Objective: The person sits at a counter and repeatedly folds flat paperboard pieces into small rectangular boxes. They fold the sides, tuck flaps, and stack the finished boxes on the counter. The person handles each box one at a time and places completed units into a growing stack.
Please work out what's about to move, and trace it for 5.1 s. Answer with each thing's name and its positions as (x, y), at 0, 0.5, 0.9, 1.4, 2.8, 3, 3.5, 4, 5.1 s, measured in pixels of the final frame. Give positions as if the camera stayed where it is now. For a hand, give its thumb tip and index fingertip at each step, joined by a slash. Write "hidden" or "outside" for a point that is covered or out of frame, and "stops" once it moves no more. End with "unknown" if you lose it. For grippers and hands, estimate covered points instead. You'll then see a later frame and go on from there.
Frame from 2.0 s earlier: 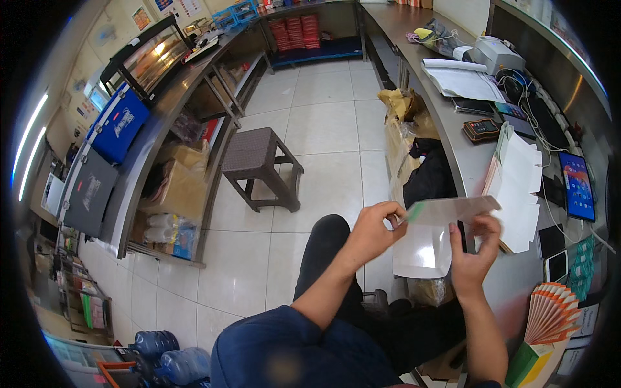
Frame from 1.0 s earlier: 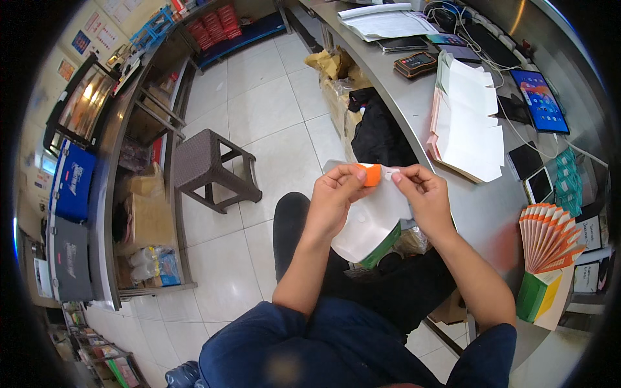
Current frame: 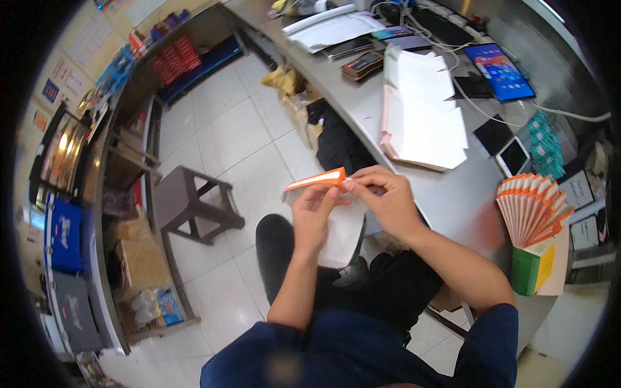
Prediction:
orange, green and white paperboard box: (335, 218) (339, 218) (344, 199) (360, 211) (361, 231) (352, 229) (348, 239) (331, 209) (568, 300)
left hand: (335, 189)/(338, 181) (333, 190)/(335, 181) (295, 190)/(280, 185) (316, 196)/(315, 187) (344, 195)/(331, 190) (331, 197)/(313, 180) (316, 190)/(320, 190) (305, 186)/(317, 198) (556, 302)/(586, 261)
right hand: (350, 186)/(346, 184) (340, 195)/(345, 186) (369, 164)/(375, 164) (342, 183)/(344, 175) (340, 194)/(335, 185) (340, 204)/(339, 186) (341, 191)/(338, 192) (347, 193)/(350, 200) (544, 293)/(570, 283)

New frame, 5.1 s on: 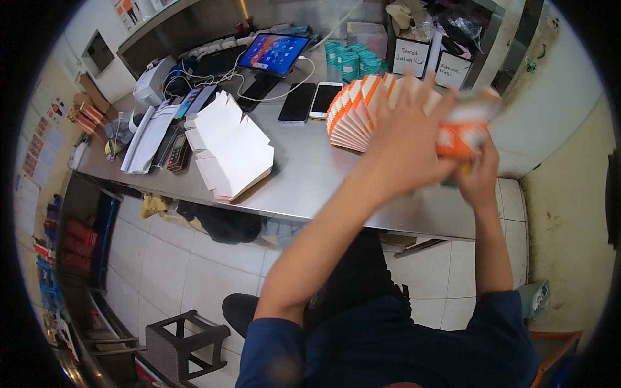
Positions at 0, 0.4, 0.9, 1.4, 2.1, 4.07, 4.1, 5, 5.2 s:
orange, green and white paperboard box: (466, 131) (395, 155) (435, 129) (444, 135) stops
orange, green and white paperboard box: (231, 145) (231, 145) (231, 137) (121, 137) (198, 274) (231, 256) (231, 255) (238, 246) (243, 241)
stack of nested folded boxes: (374, 116) (372, 155) (382, 141) stops
left hand: (456, 146)/(445, 89) (349, 139)/(354, 119) (265, 177)/(252, 151) (96, 196)/(91, 184) (175, 277)/(172, 272) (240, 243)/(234, 239) (239, 243)/(233, 240) (222, 263)/(214, 255) (229, 257)/(217, 247)
right hand: (443, 152)/(461, 118) (406, 167)/(407, 126) (451, 159)/(441, 124) (342, 208)/(331, 186) (215, 263)/(205, 250) (242, 236)/(245, 232) (243, 236)/(245, 231) (237, 243)/(235, 232) (236, 253)/(232, 245)

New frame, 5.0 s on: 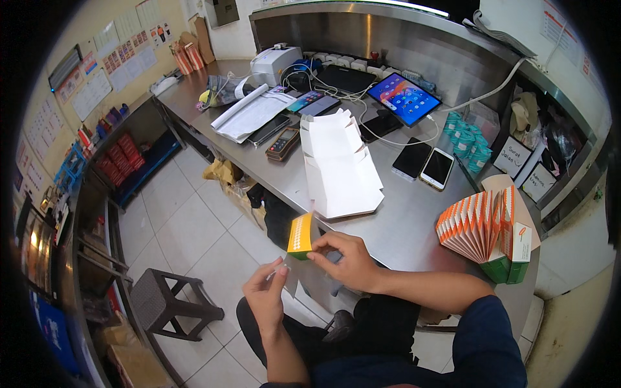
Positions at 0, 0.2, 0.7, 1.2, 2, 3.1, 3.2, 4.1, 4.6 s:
orange, green and white paperboard box: (310, 262) (319, 260) (337, 277) (330, 270) (291, 226) (282, 283) (283, 285) (285, 275) (284, 291)
left hand: (285, 269)/(280, 257) (296, 267)/(288, 252) (299, 264)/(291, 251) (292, 272)/(288, 262) (281, 264)/(241, 259) (306, 264)/(306, 255) (304, 264)/(304, 256) (305, 268)/(300, 258) (310, 270)/(300, 259)
right hand: (312, 259)/(314, 247) (308, 268)/(307, 259) (308, 259)/(304, 257) (303, 269)/(309, 268) (328, 233)/(324, 228) (313, 257)/(315, 260) (314, 256)/(318, 259) (314, 262)/(320, 255) (310, 267)/(315, 258)

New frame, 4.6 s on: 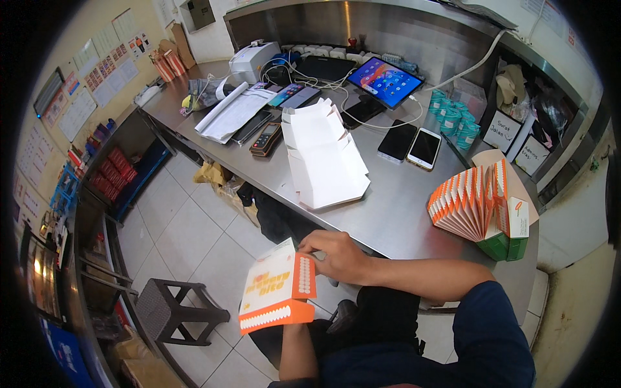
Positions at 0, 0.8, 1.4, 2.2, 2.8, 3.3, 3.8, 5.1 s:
orange, green and white paperboard box: (278, 286) (294, 254) (339, 255) (343, 239) (324, 232) (331, 266) (293, 268) (293, 276)
left hand: (303, 263)/(293, 253) (260, 259)/(261, 249) (284, 261)/(275, 249) (291, 260)/(282, 250) (293, 267)/(280, 252) (302, 265)/(286, 256) (280, 270)/(263, 262) (295, 255)/(297, 250)
right hand: (301, 261)/(306, 250) (309, 228)/(318, 224) (317, 267)/(309, 253) (314, 261)/(304, 246) (302, 270)/(296, 253) (305, 278)/(299, 260) (307, 230)/(308, 206) (305, 249)/(301, 247)

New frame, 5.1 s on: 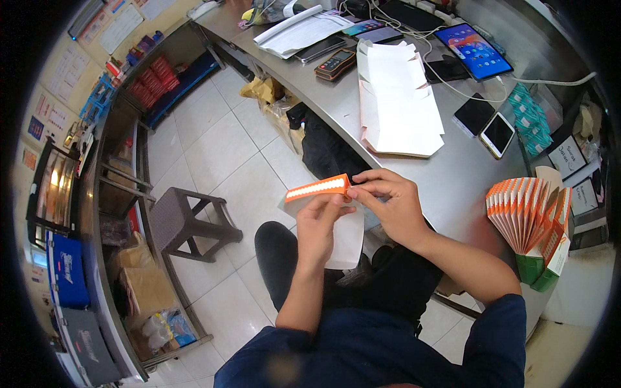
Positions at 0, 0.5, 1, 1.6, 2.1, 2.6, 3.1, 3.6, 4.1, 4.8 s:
orange, green and white paperboard box: (332, 218) (328, 212) (331, 217) (353, 224) (355, 204) (373, 209) (368, 197) (357, 195) (363, 242) (339, 217)
left hand: (340, 196)/(343, 191) (339, 199)/(337, 186) (292, 200)/(284, 195) (322, 207)/(319, 197) (330, 204)/(325, 191) (329, 202)/(324, 190) (343, 204)/(330, 199) (341, 202)/(330, 196) (318, 218)/(306, 177) (312, 195)/(325, 205)
right hand: (355, 192)/(351, 189) (346, 202)/(354, 195) (360, 183)/(369, 181) (346, 202)/(346, 191) (345, 193)/(340, 189) (342, 197)/(335, 194) (345, 204)/(340, 196) (344, 207)/(337, 196) (350, 191)/(343, 184) (351, 192)/(348, 203)

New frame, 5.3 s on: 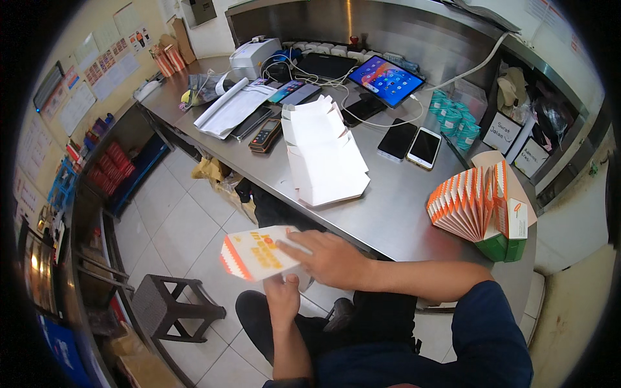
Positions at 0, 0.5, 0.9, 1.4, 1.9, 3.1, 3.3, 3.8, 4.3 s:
orange, green and white paperboard box: (267, 254) (331, 268) (543, 227) (476, 216) (465, 225) (521, 217) stops
orange, green and white paperboard box: (323, 151) (323, 151) (323, 151) (323, 151) (323, 151) (327, 147) (319, 122) (250, 272) (310, 249)
stack of nested folded boxes: (469, 206) (469, 206) (469, 206) (451, 202) (435, 205) (474, 216) stops
left hand: (293, 264)/(272, 247) (338, 291)/(309, 232) (558, 225)/(560, 152) (477, 192)/(457, 131) (452, 192)/(432, 141) (330, 157)/(325, 162) (298, 120)/(297, 119) (297, 358)/(234, 325) (297, 236)/(297, 234)
right hand: (298, 269)/(281, 241) (348, 290)/(355, 222) (532, 242)/(555, 210) (477, 239)/(490, 190) (460, 257)/(469, 198) (510, 233)/(518, 205) (484, 240)/(488, 222) (285, 327)/(264, 278) (322, 232)/(323, 230)

